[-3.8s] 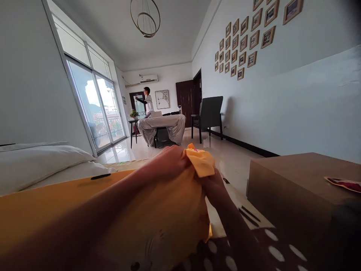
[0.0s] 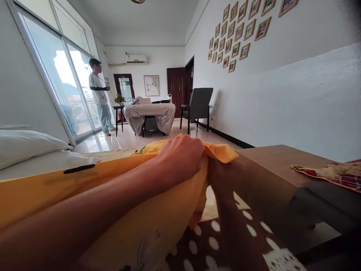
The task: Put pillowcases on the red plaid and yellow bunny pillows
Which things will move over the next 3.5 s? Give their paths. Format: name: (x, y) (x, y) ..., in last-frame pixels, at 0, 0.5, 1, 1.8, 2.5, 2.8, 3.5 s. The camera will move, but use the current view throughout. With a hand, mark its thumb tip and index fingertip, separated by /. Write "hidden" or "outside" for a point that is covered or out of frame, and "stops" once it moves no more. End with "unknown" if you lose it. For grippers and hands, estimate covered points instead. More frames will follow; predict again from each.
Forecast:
yellow bunny pillowcase with pillow: (127, 222) (115, 202) (110, 204) (108, 196) (104, 208) (108, 204) (114, 197)
left hand: (194, 154)/(191, 158) (167, 133)/(165, 135) (182, 131)/(161, 136) (174, 114)/(153, 122) (177, 149)/(165, 151) (170, 123)/(170, 130) (115, 151)/(119, 146)
right hand: (205, 151)/(207, 156) (182, 159)/(177, 154) (191, 154)/(187, 159) (172, 160)/(175, 168) (169, 166)/(170, 172) (173, 163)/(172, 172) (180, 157)/(181, 172)

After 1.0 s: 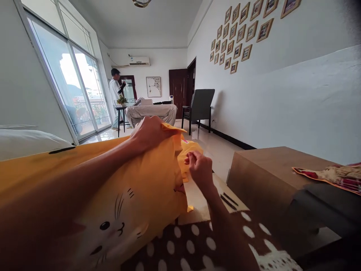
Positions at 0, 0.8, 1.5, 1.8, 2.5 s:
yellow bunny pillowcase with pillow: (107, 199) (106, 192) (101, 204) (106, 199) (112, 194)
left hand: (178, 131)/(158, 136) (170, 114)/(150, 122) (171, 148)/(159, 150) (165, 123)/(166, 130) (113, 149)/(117, 145)
right hand: (188, 154)/(184, 159) (169, 159)/(173, 167) (166, 165)/(167, 171) (170, 162)/(170, 171) (177, 156)/(178, 171)

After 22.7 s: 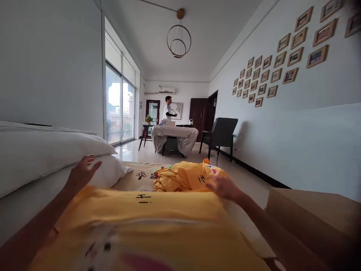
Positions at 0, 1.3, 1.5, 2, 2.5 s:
yellow bunny pillowcase with pillow: (152, 232) (144, 223) (142, 210) (142, 207) (144, 217)
left hand: (101, 158)/(96, 156) (106, 225)/(118, 212) (111, 198)/(115, 188) (126, 200)/(130, 200) (124, 208)/(125, 214)
right hand: (207, 185)/(207, 183) (235, 221)/(229, 218) unknown

